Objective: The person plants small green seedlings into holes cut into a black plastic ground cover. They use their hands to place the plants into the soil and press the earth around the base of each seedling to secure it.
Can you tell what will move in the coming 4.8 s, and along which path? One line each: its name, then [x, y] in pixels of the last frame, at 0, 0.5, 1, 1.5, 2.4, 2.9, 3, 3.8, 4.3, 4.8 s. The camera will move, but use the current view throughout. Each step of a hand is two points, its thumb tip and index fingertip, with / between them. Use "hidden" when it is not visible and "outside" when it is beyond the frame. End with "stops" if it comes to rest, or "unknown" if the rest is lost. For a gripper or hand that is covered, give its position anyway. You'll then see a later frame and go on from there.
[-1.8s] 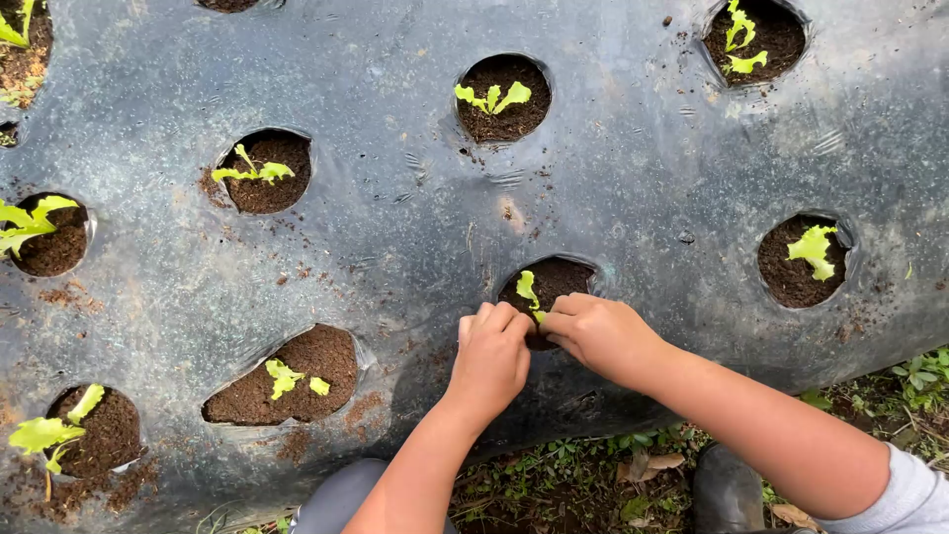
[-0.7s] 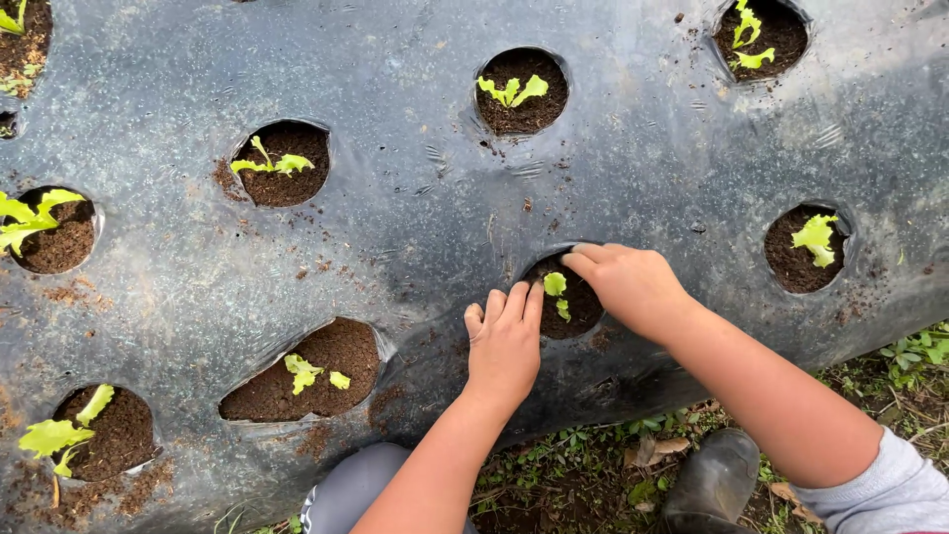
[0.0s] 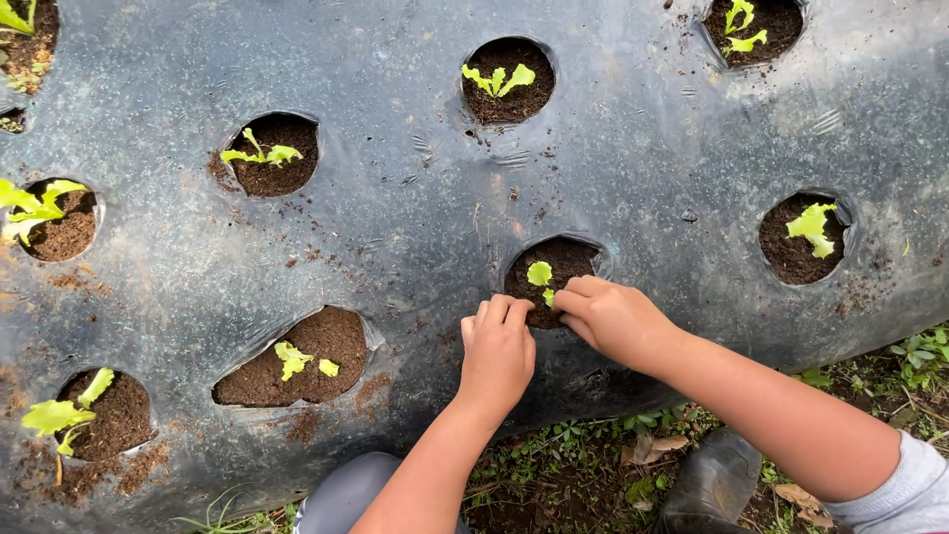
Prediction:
left hand: [519, 327]/[531, 315] [527, 346]/[528, 319] [532, 324]/[533, 307] [521, 275]/[521, 241] [515, 287]/[516, 267] [523, 301]/[521, 283] [526, 308]/[527, 293] [525, 315]/[535, 302] [508, 292]/[517, 267] [518, 306]/[527, 293]
right hand: [566, 318]/[568, 314] [566, 303]/[577, 302] [579, 294]/[578, 288] [540, 247]/[538, 234] [562, 276]/[558, 262] [576, 296]/[571, 292] [558, 304]/[551, 301] [584, 266]/[574, 248] [562, 252]/[554, 240] [572, 284]/[566, 286]

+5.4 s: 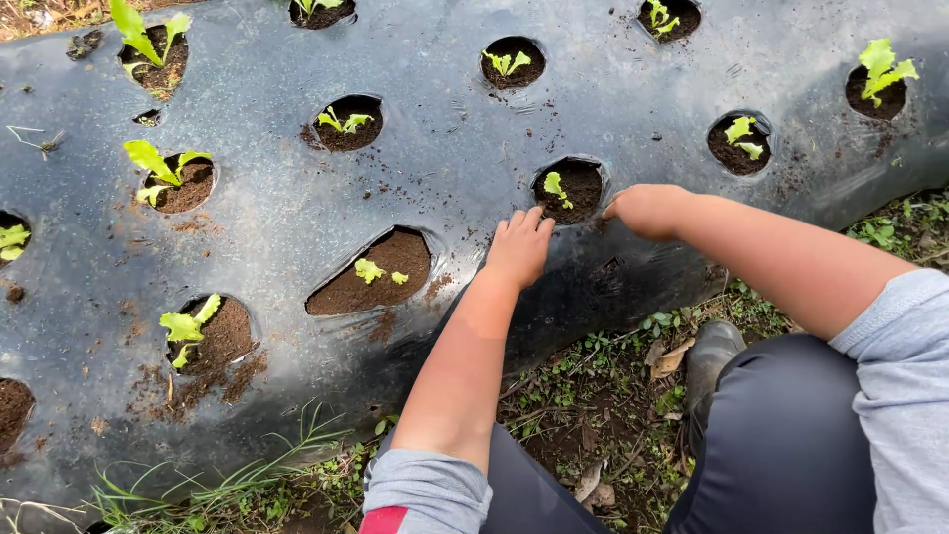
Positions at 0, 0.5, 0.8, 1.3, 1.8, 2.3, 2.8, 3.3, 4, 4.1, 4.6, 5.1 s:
left hand: [538, 243]/[547, 226] [507, 266]/[517, 244] [513, 250]/[509, 224] [375, 174]/[357, 156] [341, 171]/[333, 169] [338, 168]/[323, 135] [328, 181]/[337, 162] [341, 267]/[357, 268] [354, 303]/[360, 281] [356, 310]/[362, 293] [369, 320]/[388, 301] [351, 302]/[355, 278]
right hand: [636, 215]/[614, 222] [584, 225]/[565, 223] [553, 214]/[538, 213] [385, 146]/[387, 140] [382, 145]/[359, 155] [360, 126]/[345, 131] [381, 153]/[352, 160] [431, 213]/[408, 233] [420, 272]/[420, 262] [423, 275]/[424, 274] [421, 290]/[422, 295] [398, 265]/[382, 257]

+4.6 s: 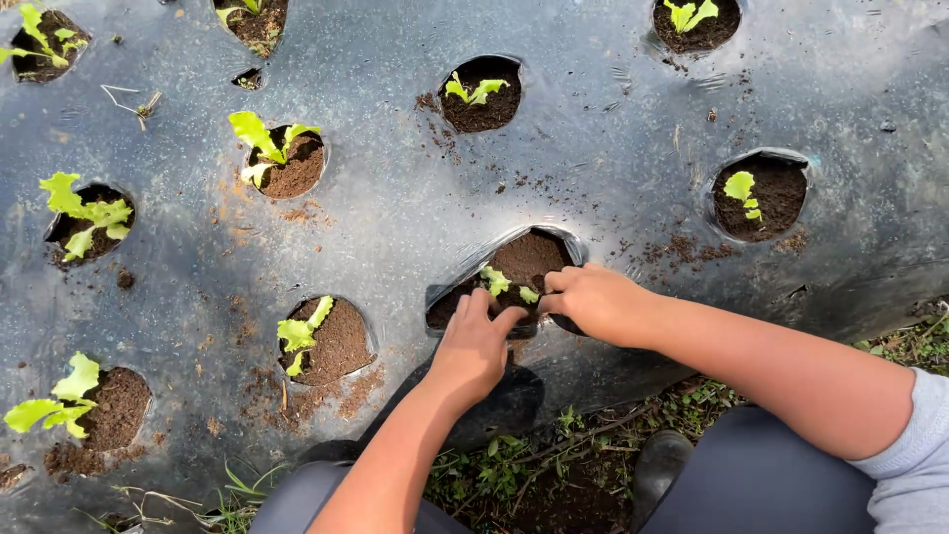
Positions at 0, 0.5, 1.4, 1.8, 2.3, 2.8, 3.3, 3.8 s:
left hand: [499, 340]/[519, 317] [471, 311]/[475, 283] [465, 309]/[477, 305] [485, 310]/[496, 275] [493, 311]/[506, 293] [485, 279]/[485, 273] [486, 306]/[482, 299] [483, 306]/[483, 300]
right hand: [558, 307]/[558, 312] [532, 275]/[512, 263] [536, 259]/[543, 264] [549, 284]/[529, 285] [558, 273]/[545, 278] [525, 273]/[521, 275] [553, 294]/[545, 288] [572, 263]/[571, 271]

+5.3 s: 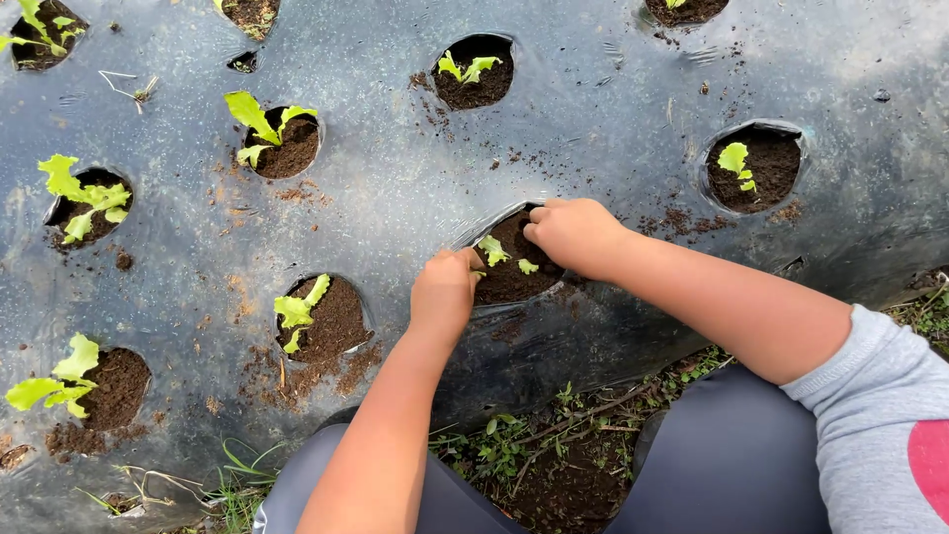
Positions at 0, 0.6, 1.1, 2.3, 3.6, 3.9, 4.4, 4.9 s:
left hand: [475, 278]/[478, 272] [504, 304]/[498, 288] [479, 283]/[470, 240] [488, 317]/[499, 279] [491, 264]/[478, 251] [481, 261]/[469, 256] [494, 282]/[493, 263] [507, 306]/[506, 291]
right hand: [545, 233]/[542, 236] [559, 249]/[562, 257] [515, 235]/[501, 223] [554, 264]/[552, 261] [544, 234]/[550, 234] [543, 224]/[553, 214] [540, 227]/[545, 235] [549, 271]/[549, 277]

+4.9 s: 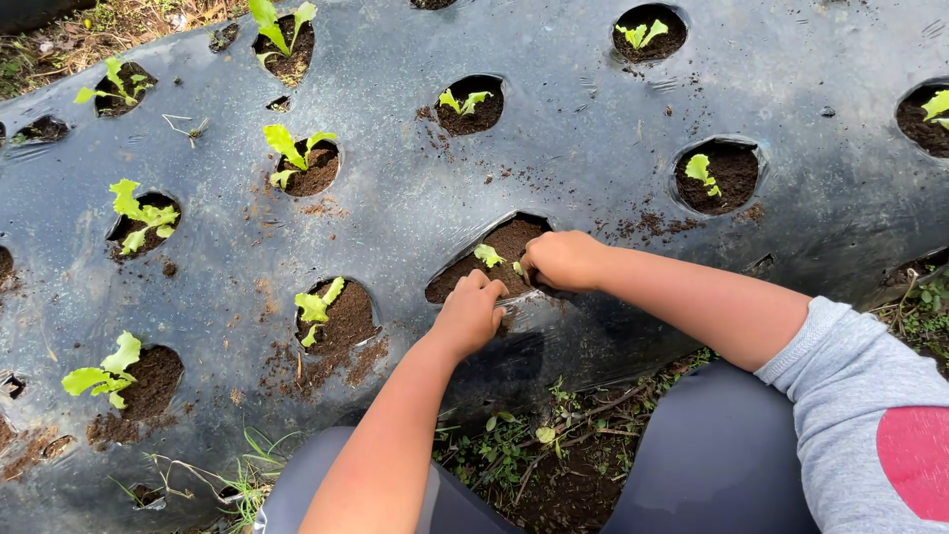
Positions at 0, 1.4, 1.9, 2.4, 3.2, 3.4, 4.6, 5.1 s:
left hand: [503, 309]/[502, 296] [312, 211]/[314, 201] [302, 194]/[295, 173] [301, 193]/[306, 179] [314, 195]/[316, 190] [301, 203]/[310, 190] [316, 341]/[324, 330] [330, 343]/[324, 320]
right hand: [539, 274]/[539, 280] [336, 188]/[328, 196] [336, 167]/[339, 165] [340, 166]/[323, 164] [330, 185]/[333, 183] [334, 182]/[324, 188] [359, 330]/[360, 330] [364, 317]/[364, 312]

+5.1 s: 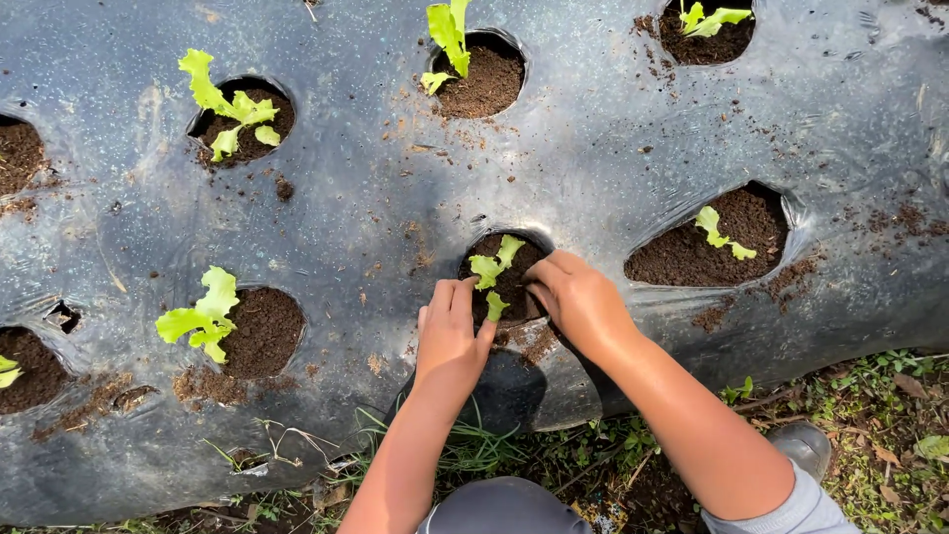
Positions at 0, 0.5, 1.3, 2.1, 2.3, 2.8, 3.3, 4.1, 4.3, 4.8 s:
lettuce seedling with long narrow leaf: [492, 273] [492, 265] [496, 281] [493, 287] [493, 284] [484, 272] [487, 279] [484, 291] stops
left hand: [487, 313]/[480, 283] [474, 298]/[478, 256] [455, 304]/[474, 279] [455, 292]/[473, 272] [470, 275]/[477, 253] [463, 282]/[469, 259] [465, 280]/[465, 251] [460, 292]/[464, 270] [460, 275]/[470, 265] [471, 334]/[460, 308]
right hand: [533, 286]/[531, 280] [523, 266]/[506, 243] [544, 273]/[532, 270] [511, 264]/[502, 258] [533, 256]/[530, 257] [520, 302]/[504, 290] [519, 256]/[500, 253] [497, 267]/[504, 265] [499, 247]/[505, 251] [526, 297]/[522, 287]

